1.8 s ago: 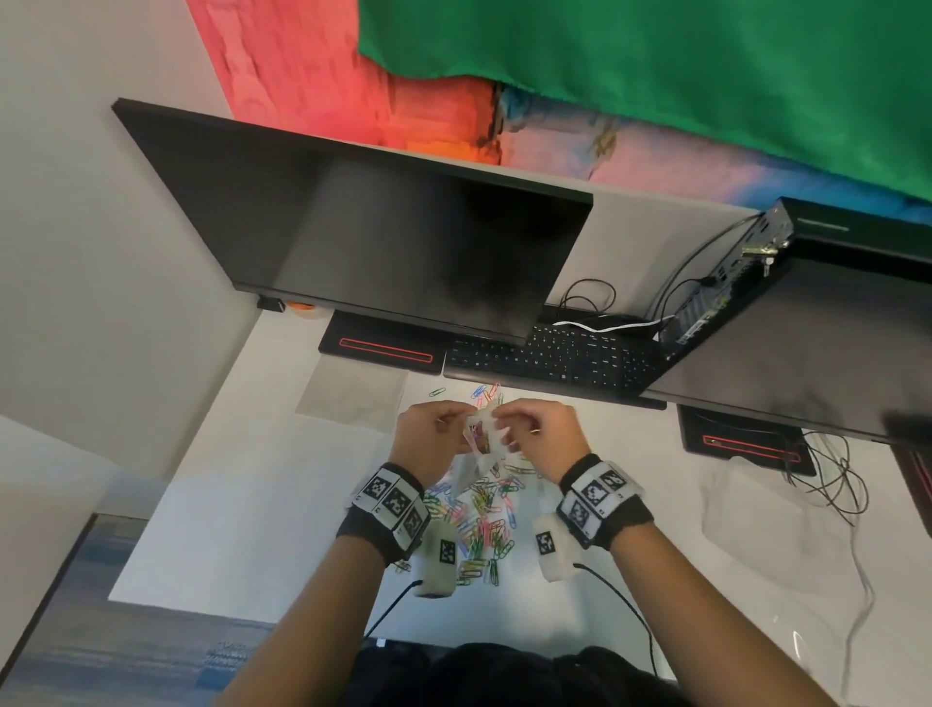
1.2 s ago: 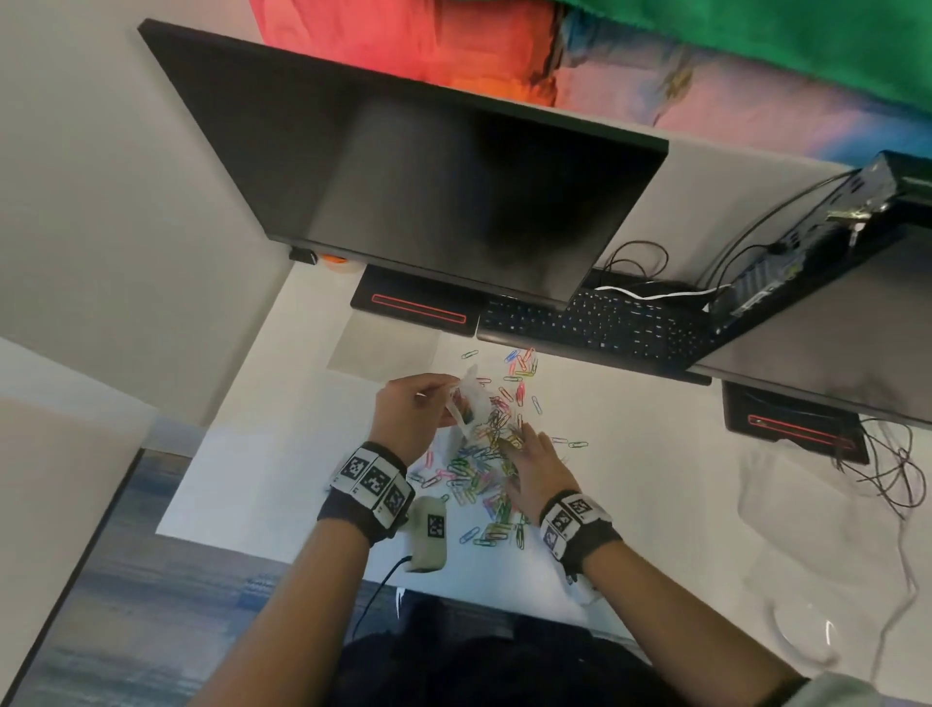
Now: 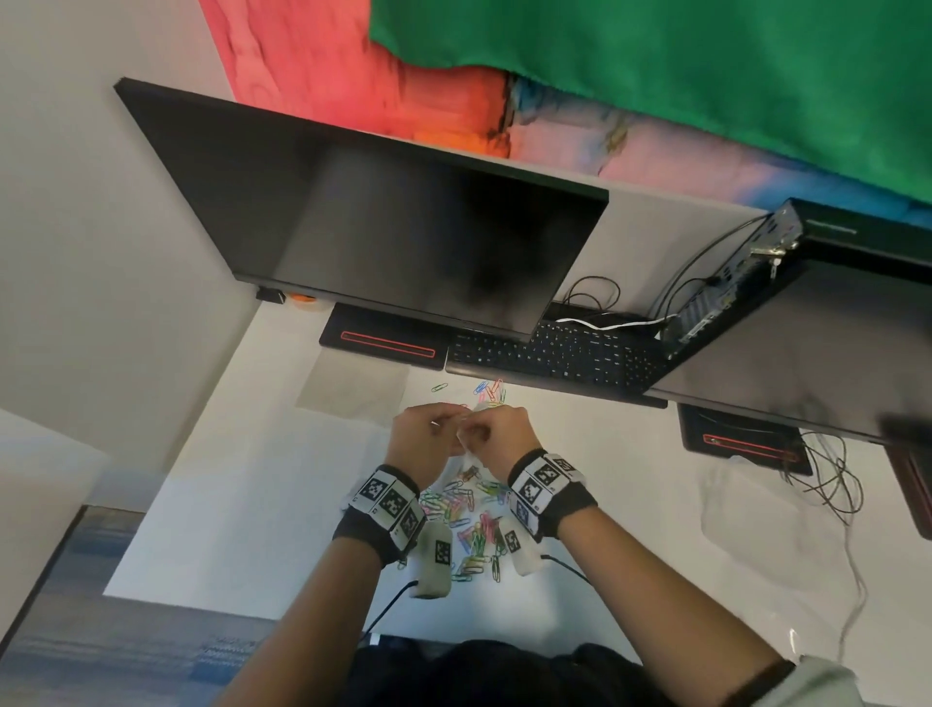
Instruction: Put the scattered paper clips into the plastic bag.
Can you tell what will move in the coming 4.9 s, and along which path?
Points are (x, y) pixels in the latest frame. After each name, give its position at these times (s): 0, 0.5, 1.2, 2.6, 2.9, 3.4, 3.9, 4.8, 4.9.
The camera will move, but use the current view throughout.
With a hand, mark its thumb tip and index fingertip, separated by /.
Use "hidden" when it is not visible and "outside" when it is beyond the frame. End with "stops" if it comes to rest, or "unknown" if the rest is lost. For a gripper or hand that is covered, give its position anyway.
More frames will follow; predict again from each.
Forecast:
small clear plastic bag with paper clips: (463, 442) (458, 437) (349, 427) (396, 436) (395, 436) (366, 433) (324, 459) (360, 461) (359, 460)
pile of colorful paper clips: (472, 513) (472, 513) (454, 494) (387, 498) stops
left hand: (462, 423)/(470, 417) (438, 408)/(452, 404) (323, 405)/(339, 399) (382, 419)/(396, 414) (387, 421)/(401, 415) (340, 415)/(355, 407) (297, 441)/(314, 433) (352, 442)/(366, 434) (350, 443)/(366, 436)
right hand: (463, 430)/(455, 431) (466, 421)/(449, 423) (459, 404)/(468, 392) (390, 426)/(397, 440) (395, 432)/(390, 431) (434, 394)/(418, 388) (435, 442)/(421, 413) (370, 448)/(362, 444) (364, 449)/(355, 446)

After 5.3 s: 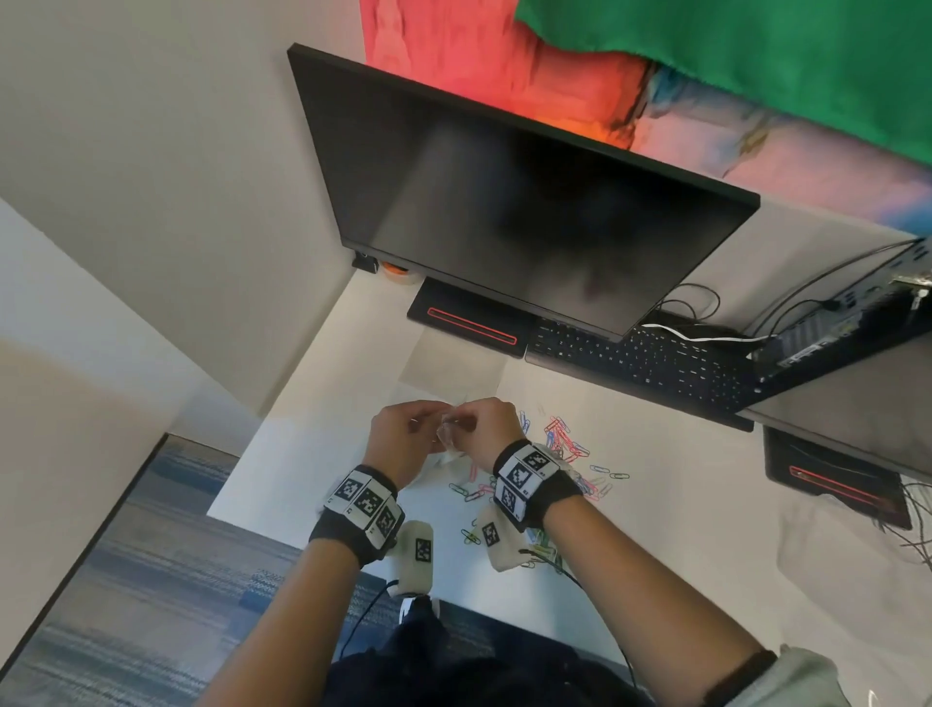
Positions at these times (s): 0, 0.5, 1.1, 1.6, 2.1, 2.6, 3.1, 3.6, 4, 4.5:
small clear plastic bag with paper clips: (447, 440) (425, 432) (416, 436) (415, 436) (431, 444) (464, 446) (467, 450) (431, 440) (416, 437) (430, 446)
pile of colorful paper clips: (532, 474) (532, 474) (517, 503) (521, 505) (515, 499) (517, 486) (517, 486) (517, 486) (555, 480) (552, 484)
left hand: (436, 417)/(453, 414) (403, 409)/(419, 404) (389, 411)/(404, 406) (384, 415)/(402, 408) (420, 421)/(437, 417) (455, 423)/(468, 420) (455, 426)/(472, 423) (403, 417)/(419, 409) (383, 417)/(400, 409) (411, 423)/(424, 417)
right hand: (451, 426)/(444, 421) (500, 402)/(476, 401) (515, 452)/(509, 418) (505, 454)/(509, 414) (527, 444)/(528, 445) (474, 437)/(472, 431) (476, 433)/(463, 434) (501, 411)/(494, 404) (452, 512)/(442, 475) (517, 531)/(495, 528)

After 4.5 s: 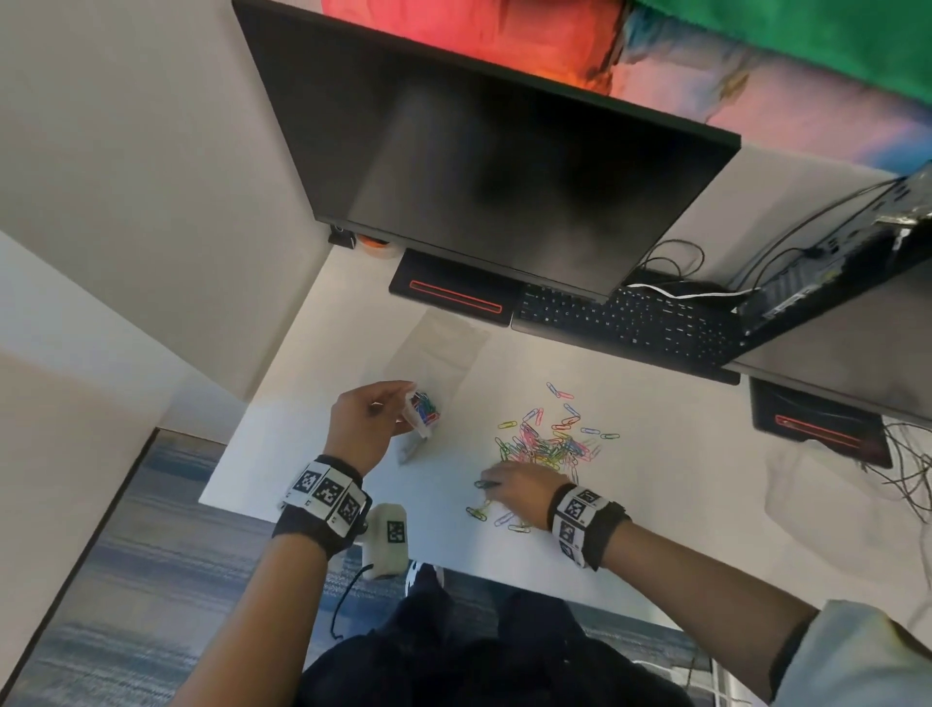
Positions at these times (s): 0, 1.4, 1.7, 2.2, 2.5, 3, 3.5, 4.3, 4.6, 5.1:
small clear plastic bag with paper clips: (419, 417) (457, 430) (456, 425) (464, 427) (473, 422) (473, 430) (472, 433) (426, 417) (451, 418) (495, 404)
pile of colorful paper clips: (542, 446) (555, 459) (564, 452) (576, 460) (577, 440) (577, 440) (577, 440) (559, 440) (554, 444) (532, 449)
left hand: (399, 396)/(412, 389) (438, 403)/(452, 395) (435, 401)/(448, 393) (451, 403)/(469, 396) (462, 403)/(478, 400) (467, 404)/(486, 402) (461, 396)/(476, 392) (409, 392)/(424, 384) (440, 391)/(457, 386) (478, 388)/(491, 386)
right hand: (512, 496)/(490, 495) (516, 552)/(493, 507) (552, 492)/(528, 454) (555, 426)/(554, 410) (487, 420)/(482, 410) (480, 415)/(473, 413) (484, 401)/(465, 406) (512, 448)/(508, 413) (538, 453)/(521, 435) (526, 384)/(527, 370)

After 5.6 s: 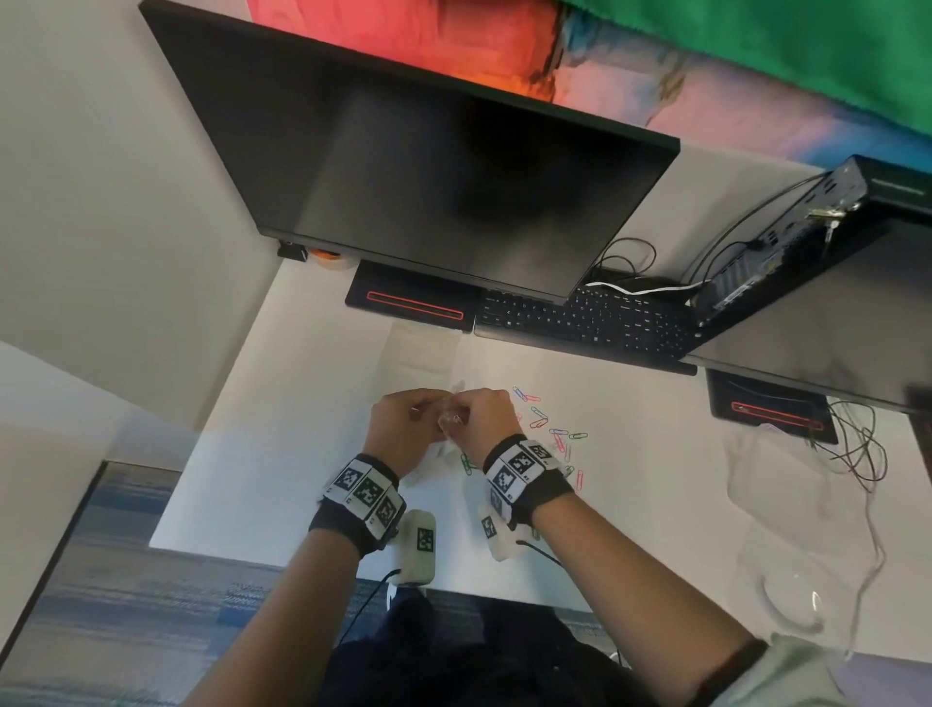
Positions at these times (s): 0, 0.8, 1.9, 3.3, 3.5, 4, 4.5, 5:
small clear plastic bag with paper clips: (447, 430) (378, 434) (459, 443) (438, 433) (437, 432) (462, 431) (473, 434) (473, 434)
pile of colorful paper clips: (542, 445) (534, 455) (521, 485) (542, 461) (521, 486) stops
left hand: (441, 406)/(459, 403) (363, 410)/(378, 403) (441, 426)/(456, 424) (418, 411)/(431, 406) (414, 411)/(428, 406) (452, 412)/(461, 411) (473, 414)/(488, 417) (475, 418)/(492, 418)
right hand: (444, 416)/(440, 411) (458, 437)/(462, 406) (492, 422)/(483, 412) (468, 489)/(461, 445) (512, 464)/(523, 423) (547, 453)/(540, 454) (479, 431)/(475, 422) (475, 435)/(468, 427)

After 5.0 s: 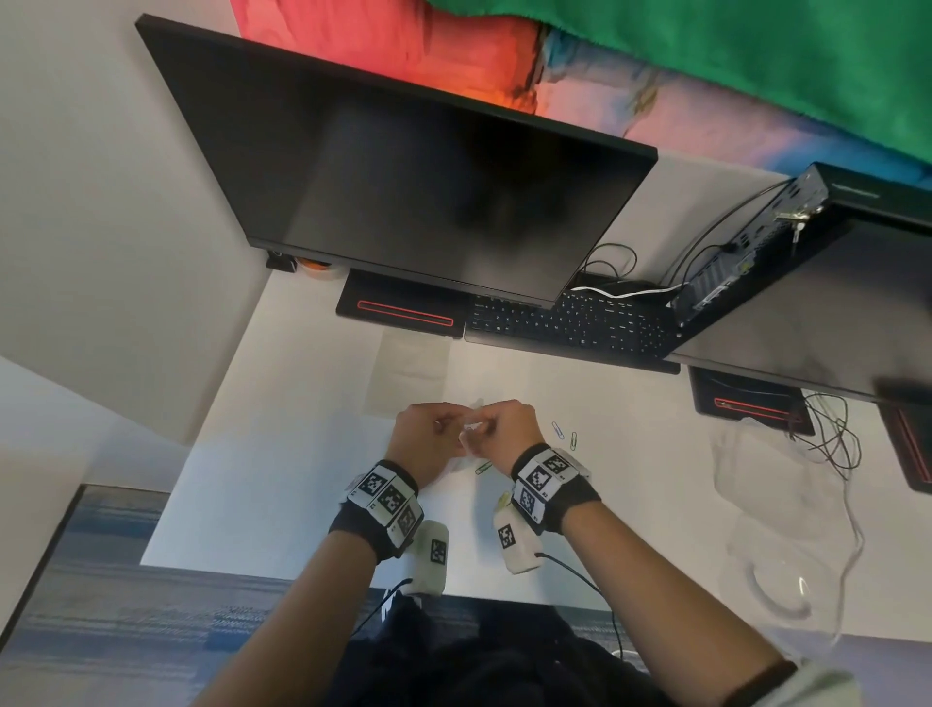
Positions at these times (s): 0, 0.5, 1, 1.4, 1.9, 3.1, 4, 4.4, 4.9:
small clear plastic bag with paper clips: (469, 436) (456, 432) (450, 436) (454, 437) (462, 440) (458, 435) (467, 435) (477, 440) (482, 444)
pile of colorful paper clips: (527, 459) (527, 459) (513, 491) (522, 494) (523, 491) (523, 491) (526, 490) (531, 496) (531, 496)
left hand: (471, 420)/(488, 419) (443, 410)/(451, 408) (427, 421)/(440, 418) (434, 423)/(446, 419) (447, 424)/(457, 424) (437, 417)/(448, 413) (450, 421)/(461, 418) (463, 424)/(472, 425) (482, 435)/(500, 433)
right hand: (470, 437)/(464, 430) (565, 414)/(560, 401) (486, 455)/(481, 427) (548, 501)/(521, 470) (543, 438)/(545, 429) (516, 448)/(491, 450) (549, 508)/(526, 485) (536, 442)/(538, 436) (482, 441)/(475, 435)

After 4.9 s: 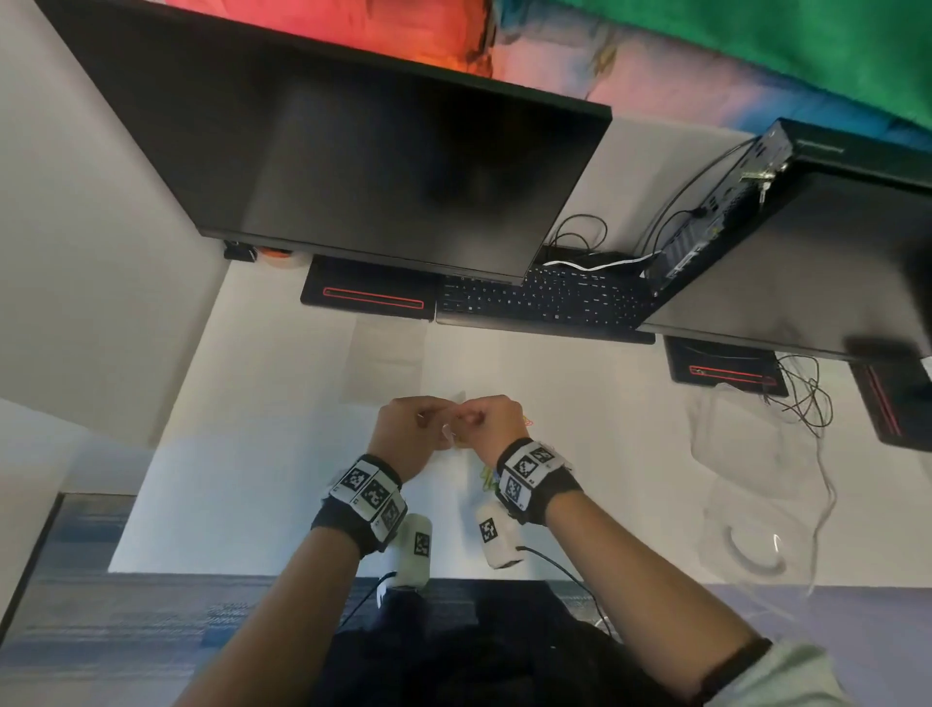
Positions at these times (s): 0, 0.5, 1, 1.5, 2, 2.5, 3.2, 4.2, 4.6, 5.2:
pile of colorful paper clips: (489, 475) (489, 475) (499, 475) (509, 467) (521, 482) (521, 475) (521, 475) (533, 477) (526, 474) hidden
left hand: (452, 417)/(469, 414) (453, 414)/(467, 413) (443, 409)/(456, 409) (437, 411)/(450, 409) (437, 409)/(450, 408) (451, 405)/(460, 407) (442, 404)/(451, 406) (449, 409)/(458, 412) (453, 414)/(464, 414) (459, 414)/(470, 414)
right hand: (454, 423)/(446, 417) (472, 426)/(445, 433) (499, 438)/(507, 411) (510, 489)/(497, 473) (555, 513)/(527, 484) (505, 417)/(503, 407) (499, 462)/(494, 430) (525, 464)/(523, 454) (480, 422)/(479, 410) (473, 430)/(460, 428)

